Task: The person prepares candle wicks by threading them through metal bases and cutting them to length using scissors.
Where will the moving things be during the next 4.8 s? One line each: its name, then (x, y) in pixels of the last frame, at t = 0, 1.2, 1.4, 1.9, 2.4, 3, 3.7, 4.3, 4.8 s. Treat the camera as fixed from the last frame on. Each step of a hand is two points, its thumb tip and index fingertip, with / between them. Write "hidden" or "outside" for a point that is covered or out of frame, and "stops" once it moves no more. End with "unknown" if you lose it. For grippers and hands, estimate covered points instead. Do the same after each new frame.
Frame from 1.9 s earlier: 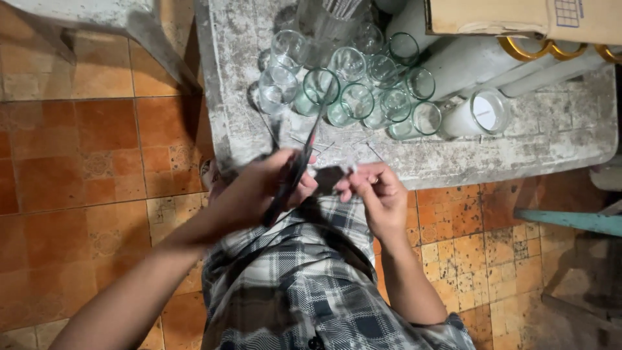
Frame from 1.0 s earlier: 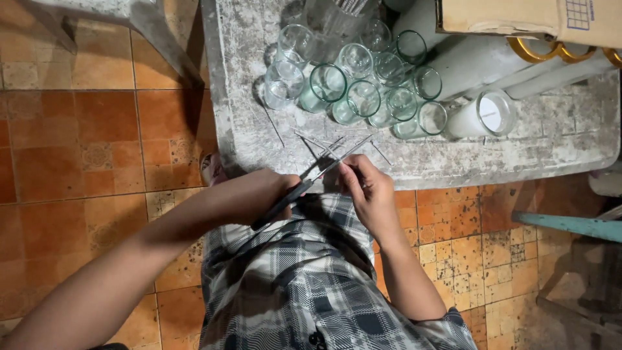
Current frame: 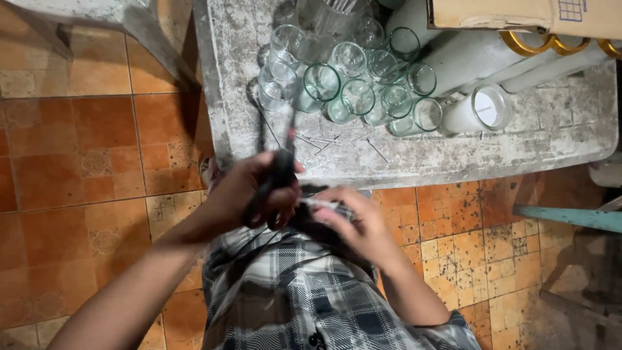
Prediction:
black and red scissors: (286, 160) (307, 188) (313, 184) (313, 186) (305, 166) (286, 170) (204, 80) (241, 46) (241, 46)
short white wick piece: (321, 203) (338, 170) (341, 170) (341, 167) (341, 163) (341, 134) (342, 144) (342, 154) (349, 147)
left hand: (298, 197)/(299, 180) (292, 226)/(294, 209) (290, 215)/(297, 217) (293, 216)/(297, 212) (295, 192)/(296, 194) (271, 217)/(279, 204) (227, 113)/(204, 73) (337, 163)/(329, 165) (359, 149)/(362, 140)
right hand: (315, 214)/(314, 201) (351, 176)/(344, 171) (352, 178)/(343, 174) (353, 170)/(343, 173) (350, 166)/(340, 169) (345, 134)/(346, 132) (271, 136)/(277, 131) (346, 154)/(347, 150) (344, 177)/(334, 171)

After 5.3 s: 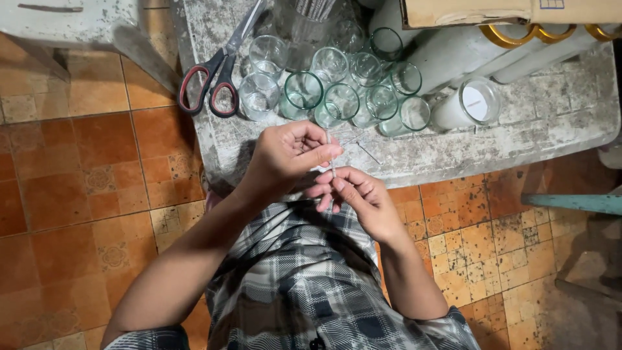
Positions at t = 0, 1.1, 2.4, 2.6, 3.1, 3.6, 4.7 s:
short white wick piece: (369, 154) (369, 154) (369, 154) (369, 154) (362, 150) (366, 149) (326, 167)
left hand: (336, 155)/(332, 151) (335, 154)/(334, 153) (315, 155)/(321, 147) (322, 159)/(330, 159) outside/(369, 348) unknown
right hand: (335, 181)/(319, 180) (333, 180)/(328, 173) (468, 145)/(477, 142) (377, 150)/(383, 148) (364, 154)/(372, 154) (368, 154)/(376, 153) (326, 171)/(325, 170)

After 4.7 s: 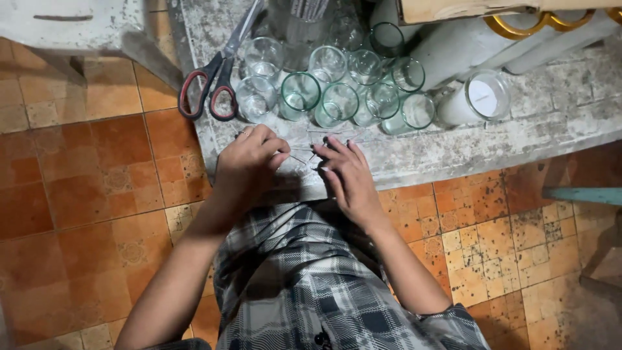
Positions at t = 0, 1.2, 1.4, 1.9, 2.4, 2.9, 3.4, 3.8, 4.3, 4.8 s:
short white wick piece: (326, 168) (341, 180) (338, 180) (342, 179) (344, 180) (341, 179) (340, 175) (339, 154) (354, 153) (354, 180)
bunch of cut wick pieces: (302, 156) (316, 154) (318, 154) (319, 153) (304, 145) (320, 140) (324, 133) (298, 148) stops
left hand: (288, 152)/(283, 152) (315, 150)/(310, 147) (315, 151)/(308, 148) (314, 164)/(309, 163) (280, 145)/(283, 139) (313, 137)/(311, 136) (323, 136)/(320, 140) (287, 171)/(274, 138) outside outside
right hand: (325, 171)/(325, 171) (340, 182)/(340, 179) (336, 184)/(338, 181) (343, 183)/(342, 179) (344, 184)/(345, 181) (340, 182)/(342, 180) (339, 178)/(341, 176) (340, 159)/(342, 156) (354, 162)/(355, 153) (374, 161)/(364, 158)

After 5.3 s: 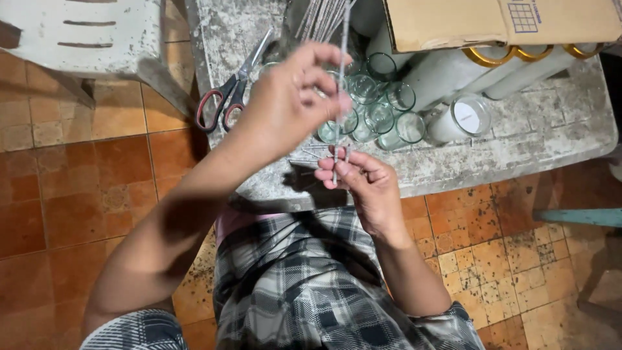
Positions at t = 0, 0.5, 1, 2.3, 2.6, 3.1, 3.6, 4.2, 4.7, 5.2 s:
black and red scissors: (238, 80) (238, 80) (238, 80) (238, 80) (238, 80) (220, 105) (204, 128) (300, 194) (306, 187) (307, 187)
long white wick: (342, 78) (350, 79) (350, 85) (315, 192) (184, 182) (307, 85) (307, 108) (293, 144) (294, 137) (300, 136)
short white wick piece: (346, 157) (341, 167) (341, 176) (323, 194) (326, 179) (366, 125) (359, 148) (342, 181) (345, 178) (348, 183)
left hand: (345, 101)/(346, 71) (349, 129)/(348, 97) (343, 194)/(341, 149) (314, 178)/(299, 178) (299, 165)/(293, 171) (246, 57)/(269, 41) (200, 174)/(192, 147) (282, 234)/(279, 221) (280, 221)/(276, 219) (285, 219)/(279, 217)
right hand: (338, 168)/(334, 153) (339, 169)/(323, 156) (340, 173)/(333, 179) (320, 202)/(306, 205) (322, 185)/(313, 180) (363, 139)/(364, 139) (360, 157)/(361, 153) (341, 186)/(340, 183) (344, 186)/(343, 185) (346, 188)/(346, 188)

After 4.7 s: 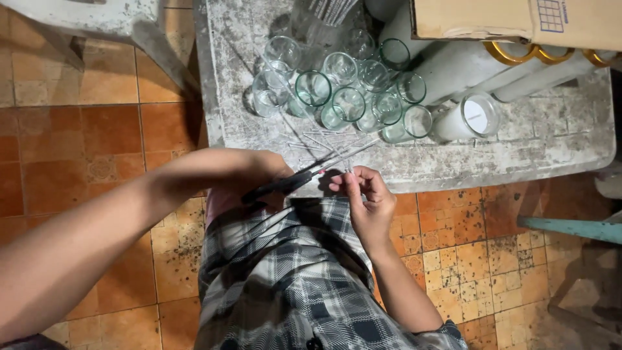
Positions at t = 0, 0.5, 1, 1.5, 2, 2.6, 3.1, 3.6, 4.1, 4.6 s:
black and red scissors: (306, 174) (307, 174) (308, 170) (309, 154) (328, 110) outside (270, 27) (262, 25) stops
long white wick: (303, 119) (309, 118) (304, 113) (299, 102) (297, 89) (292, 63) (292, 63) (291, 59) outside outside
short white wick piece: (349, 168) (351, 173) (347, 169) (367, 160) (364, 159) (359, 160) (343, 159) (333, 150) (327, 148) (347, 136)
left hand: (277, 206)/(272, 203) (282, 204)/(275, 202) (282, 196)/(273, 198) (291, 181)/(285, 165) (297, 127)/(307, 112) (245, 9)/outside (256, 34)/(262, 28) (258, 78)/(261, 74) outside (331, 51)/(340, 50)
right hand: (346, 176)/(346, 174) (348, 178)/(348, 178) (347, 174)/(347, 175) (365, 164)/(362, 165) (366, 163)/(361, 162) (357, 164)/(352, 167) (341, 163)/(335, 166) (333, 155)/(330, 157) (325, 154)/(321, 158) (345, 144)/(342, 145)

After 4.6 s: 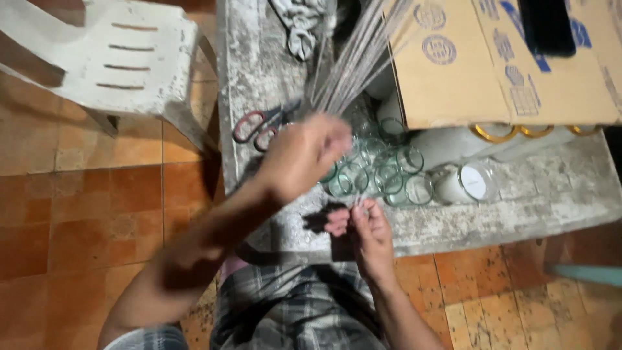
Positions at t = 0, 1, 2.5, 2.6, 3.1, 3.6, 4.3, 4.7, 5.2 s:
short white wick piece: (359, 202) (353, 231) hidden hidden hidden hidden hidden hidden hidden
bunch of cut wick pieces: (331, 222) (331, 222) (331, 222) (331, 222) (333, 208) (330, 202) (348, 240) (354, 241) (344, 235)
left hand: (340, 138)/(347, 135) (357, 250)/(358, 211) (327, 208)/(324, 207) (337, 211)/(334, 208) (328, 222)/(330, 220) (310, 224)/(322, 211) (307, 206)/(311, 202) (311, 210)/(307, 206) (337, 213)/(329, 214)
right hand: (357, 210)/(354, 210) (354, 225)/(349, 234) (348, 235)/(333, 230) (350, 232)/(334, 222) (388, 230)/(367, 216) (367, 235)/(358, 219) (360, 231)/(348, 218) (365, 232)/(353, 220) (363, 227)/(347, 217)

